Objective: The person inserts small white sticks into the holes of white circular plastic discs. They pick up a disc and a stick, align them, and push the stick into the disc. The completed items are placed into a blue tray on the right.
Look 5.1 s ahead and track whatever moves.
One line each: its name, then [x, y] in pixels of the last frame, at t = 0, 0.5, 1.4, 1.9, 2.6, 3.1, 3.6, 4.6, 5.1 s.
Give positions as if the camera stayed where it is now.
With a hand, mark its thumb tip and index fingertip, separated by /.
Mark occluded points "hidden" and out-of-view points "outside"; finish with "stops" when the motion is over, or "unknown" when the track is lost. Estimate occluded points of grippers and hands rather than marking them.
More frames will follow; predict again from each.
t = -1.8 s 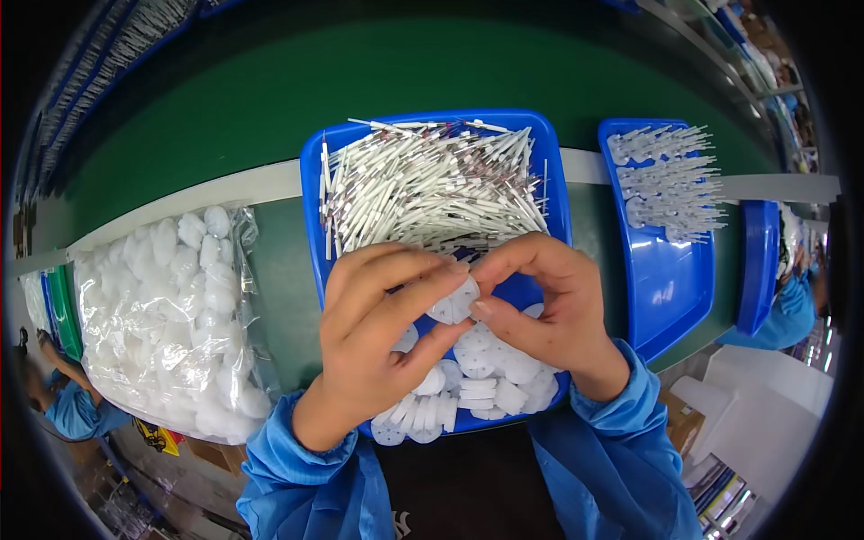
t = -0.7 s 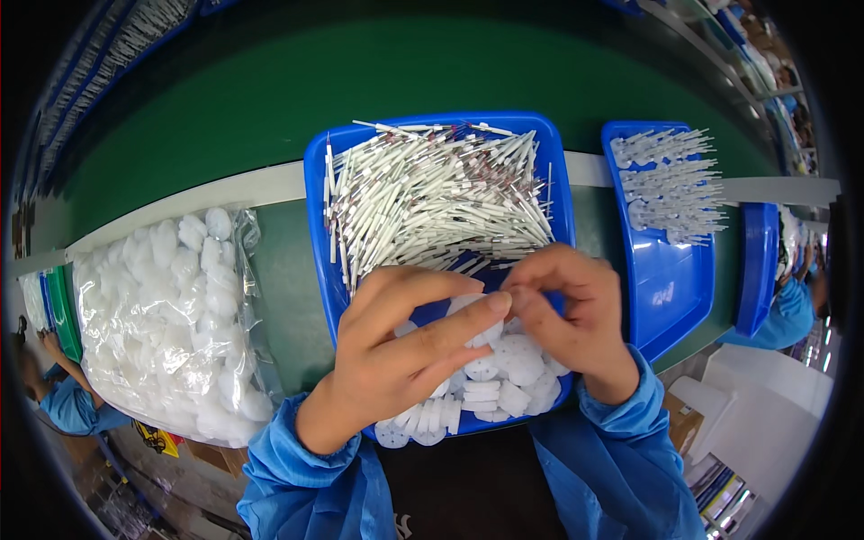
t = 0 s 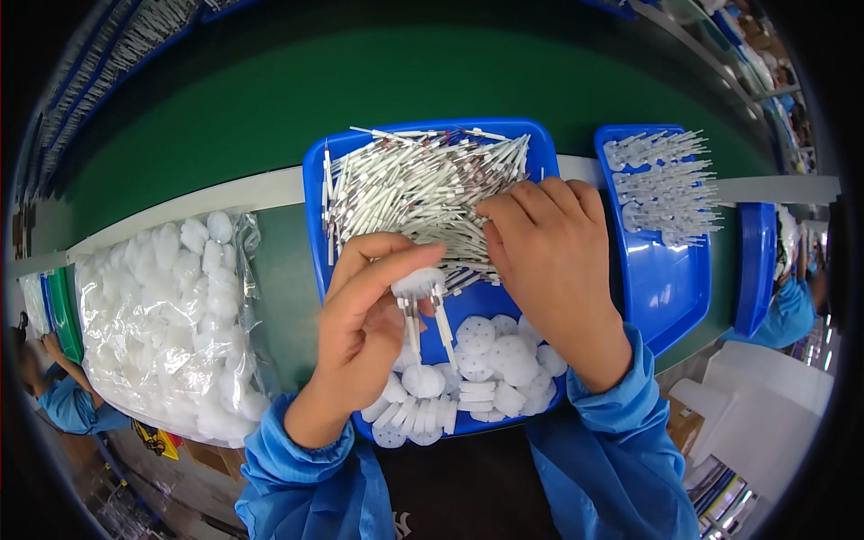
white plastic disc with sticks: [419, 282] [429, 280] [419, 268] [428, 271] [429, 276] [431, 289] [454, 302] [464, 284] [468, 305]
small white wired stick: hidden [478, 292] [468, 284] [468, 274] [455, 283] hidden hidden hidden hidden
left hand: [398, 307]/[437, 257] [409, 307]/[428, 246] [414, 293]/[417, 255] [417, 296]/[425, 253] [421, 304]/[421, 257] [443, 318]/[426, 259] [444, 323]/[460, 275] [425, 307]/[445, 275] [439, 317]/[448, 293]
right hand: [506, 228]/[498, 213] [475, 300]/[476, 289] [457, 296]/[465, 275] [463, 282]/[480, 268] [455, 291]/[461, 263] [520, 286]/[504, 244] [475, 297]/[474, 274] [501, 304]/[496, 300] [495, 310]/[497, 299]

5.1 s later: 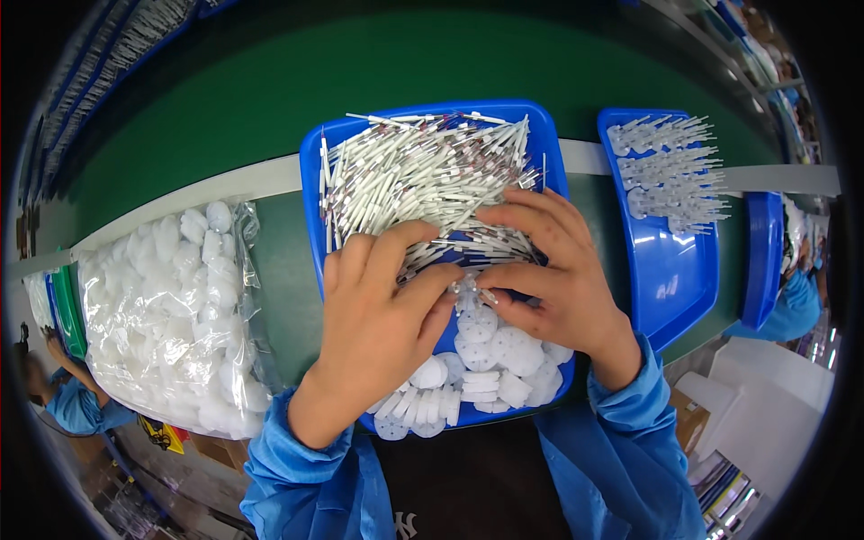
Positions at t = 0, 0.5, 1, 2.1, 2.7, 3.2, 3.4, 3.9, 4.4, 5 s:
white plastic disc with sticks: [467, 290] [459, 284] [653, 239] [665, 228] stops
white perforated plastic disc: hidden hidden hidden [533, 312] [535, 310] [427, 239] [418, 228] stops
small white wired stick: hidden hidden [627, 252] [635, 245] [607, 301] [480, 254] [471, 254] [476, 262] [483, 258] [482, 253]
left hand: [439, 304]/[448, 279] [419, 302]/[433, 275] [394, 317]/[408, 291] [416, 313]/[427, 284] [528, 319]/[535, 293] [431, 257]/[428, 206] [420, 250]/[410, 199] [416, 247]/[427, 209] [421, 245]/[418, 197] [421, 250]/[423, 210]
right hand: [496, 297]/[499, 285] [485, 297]/[489, 287] [654, 257]/[658, 246] [648, 266]/[656, 260] [587, 306]/[594, 293] [472, 264]/[486, 251] [460, 263]/[473, 245] [466, 267]/[472, 247] stops

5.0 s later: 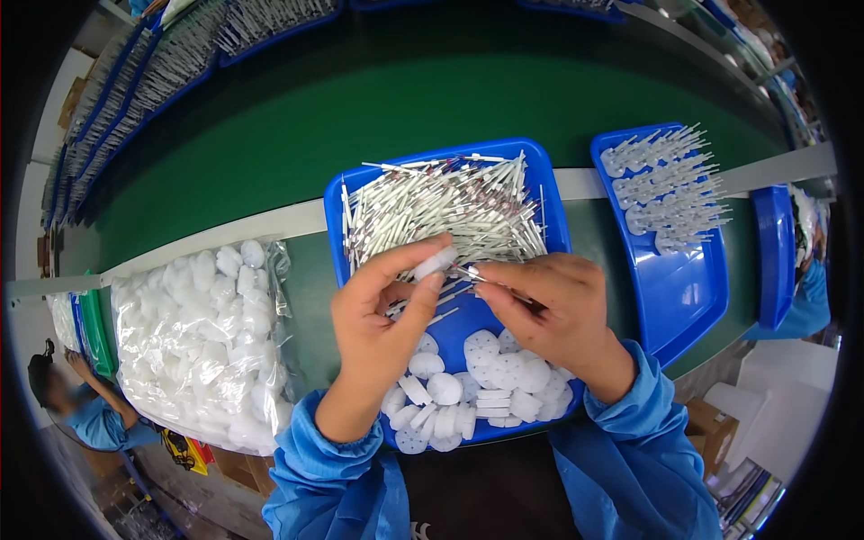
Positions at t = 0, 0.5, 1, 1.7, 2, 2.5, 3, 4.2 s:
white perforated plastic disc: [435, 263] [452, 280] [458, 286] [475, 305] [473, 305] [427, 290] [442, 282] [453, 293]
small white wired stick: [491, 281] [485, 274] [493, 282] [477, 300] [470, 308] [458, 322] [470, 321] hidden
small white wired stick: hidden hidden hidden hidden hidden hidden [494, 296] [479, 283]
left hand: [435, 281]/[435, 245] [444, 295]/[454, 256] [475, 314]/[459, 257] [466, 314]/[480, 275] [474, 314]/[480, 276] [437, 299]/[436, 263] [447, 296]/[447, 256] [450, 309]/[452, 268]
right hand: [479, 291]/[485, 273] [478, 286]/[489, 273] [481, 295]/[483, 270] [476, 314]/[479, 276] [486, 316]/[484, 277] [510, 310]/[505, 298] [492, 302]/[486, 288] [477, 292]/[483, 280]

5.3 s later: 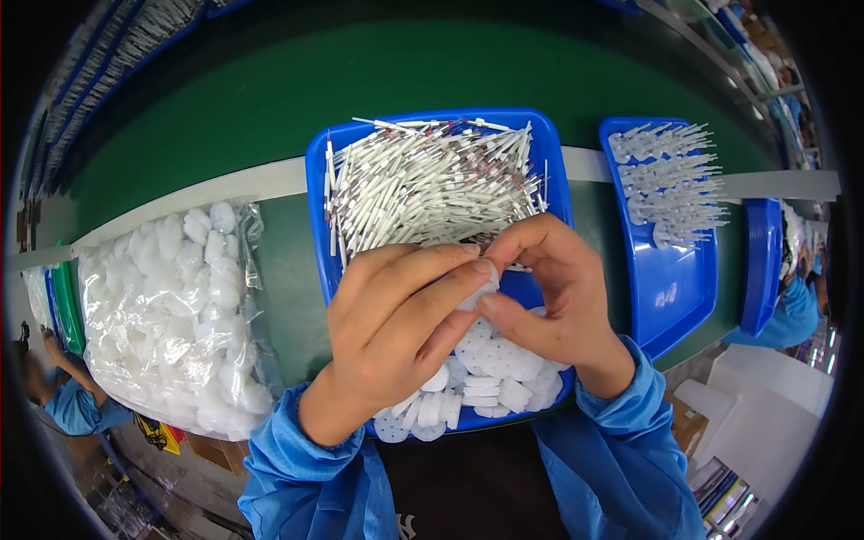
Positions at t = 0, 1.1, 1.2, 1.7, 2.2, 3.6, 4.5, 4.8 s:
white perforated plastic disc: [477, 286] [427, 247] [426, 246] [440, 254] [451, 272] [466, 286] [384, 270] [394, 257]
small white wired stick: hidden [446, 304] [446, 304] [453, 302] hidden hidden [377, 334] [380, 322]
small white wired stick: hidden [465, 291] [464, 289] [471, 289] [476, 309] hidden [401, 331] [403, 313]
small white wired stick: hidden [487, 269] [488, 269] [490, 273] [476, 265] hidden [411, 327] [417, 306]
left hand: [470, 307]/[484, 267] [423, 265]/[429, 219] [423, 266]/[430, 220] [429, 275]/[447, 230] [446, 291]/[453, 245] [466, 308]/[466, 255] [373, 283]/[396, 243] [386, 258]/[396, 213]
right hand: [484, 296]/[487, 259] [493, 283]/[481, 258] [494, 283]/[481, 258] [480, 288]/[479, 264] [471, 276]/[481, 261] [477, 297]/[484, 259] [448, 321]/[444, 311] [480, 296]/[476, 287]

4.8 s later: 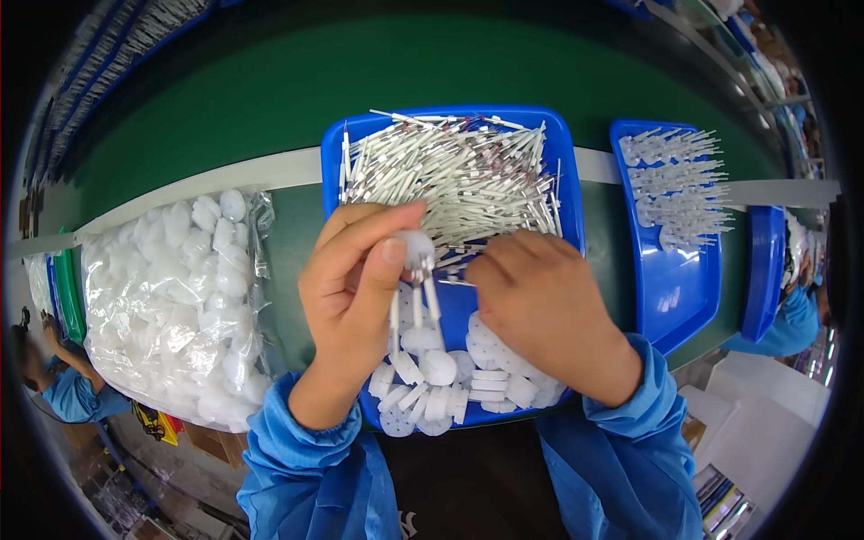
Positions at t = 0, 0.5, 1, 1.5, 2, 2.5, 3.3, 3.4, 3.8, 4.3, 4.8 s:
white perforated plastic disc: [410, 248] [445, 252] [453, 248] [461, 268] [470, 280] [478, 286] [452, 258] [451, 262] [441, 243] [455, 253] [449, 256]
small white wired stick: [394, 313] [446, 318] hidden hidden hidden hidden hidden hidden hidden hidden hidden
small white wired stick: [417, 305] [455, 305] hidden hidden hidden hidden hidden hidden hidden hidden hidden
small white wired stick: [432, 298] [472, 300] hidden hidden hidden hidden hidden hidden hidden hidden hidden
small white wired stick: hidden [497, 280] [497, 268] [490, 261] hidden hidden [488, 305] [501, 297] [490, 269] [490, 263] [485, 283]
left hand: [403, 249]/[413, 204] [439, 270]/[449, 226] [446, 274]/[461, 227] [459, 295]/[462, 246] [474, 306]/[476, 253] [474, 308]/[492, 255] [425, 292]/[473, 225] [428, 288]/[467, 224] [432, 270]/[439, 224] [444, 276]/[458, 236] [444, 280]/[448, 239]
right hand: [491, 292]/[487, 282] [495, 287]/[489, 267] [487, 286]/[493, 264] [487, 272]/[498, 257] [487, 295]/[489, 250] [494, 283]/[499, 259] [494, 294]/[488, 261] [494, 283]/[480, 253] [496, 286]/[493, 258] [484, 271]/[491, 260] [478, 271]/[485, 252]

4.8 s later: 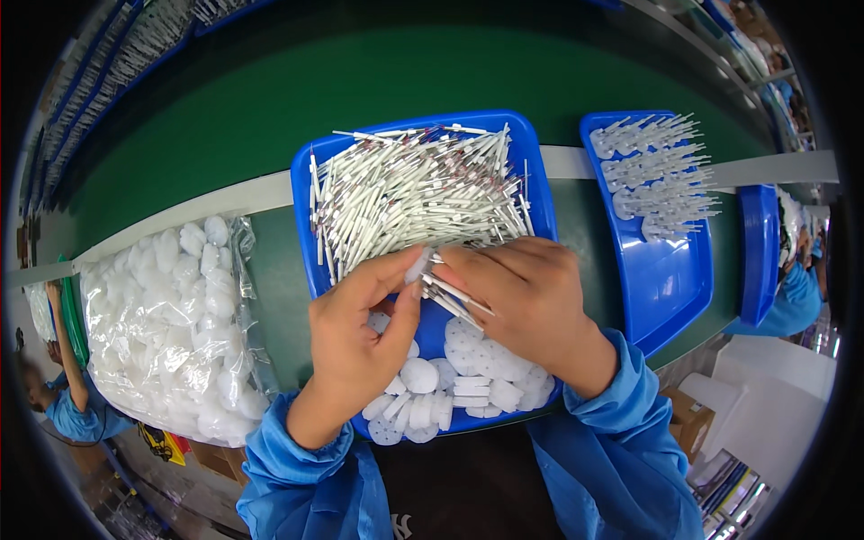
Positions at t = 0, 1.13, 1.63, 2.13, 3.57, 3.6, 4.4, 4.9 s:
white perforated plastic disc: [419, 266] [453, 292] [455, 292] [448, 288] [467, 298] [466, 297] [589, 254] [658, 226]
left hand: [416, 290]/[416, 250] [434, 308]/[447, 268] [437, 309]/[447, 262] [438, 319]/[451, 266] [439, 307]/[465, 274] [437, 307]/[464, 274] [644, 533]/[663, 526] [661, 530]/[688, 519]
right hand: [449, 279]/[452, 259] [453, 301]/[450, 259] [460, 288]/[461, 264] [462, 287]/[461, 266] [499, 305]/[500, 291] [499, 306]/[500, 291] [628, 274]/[634, 258] [629, 282]/[634, 259]

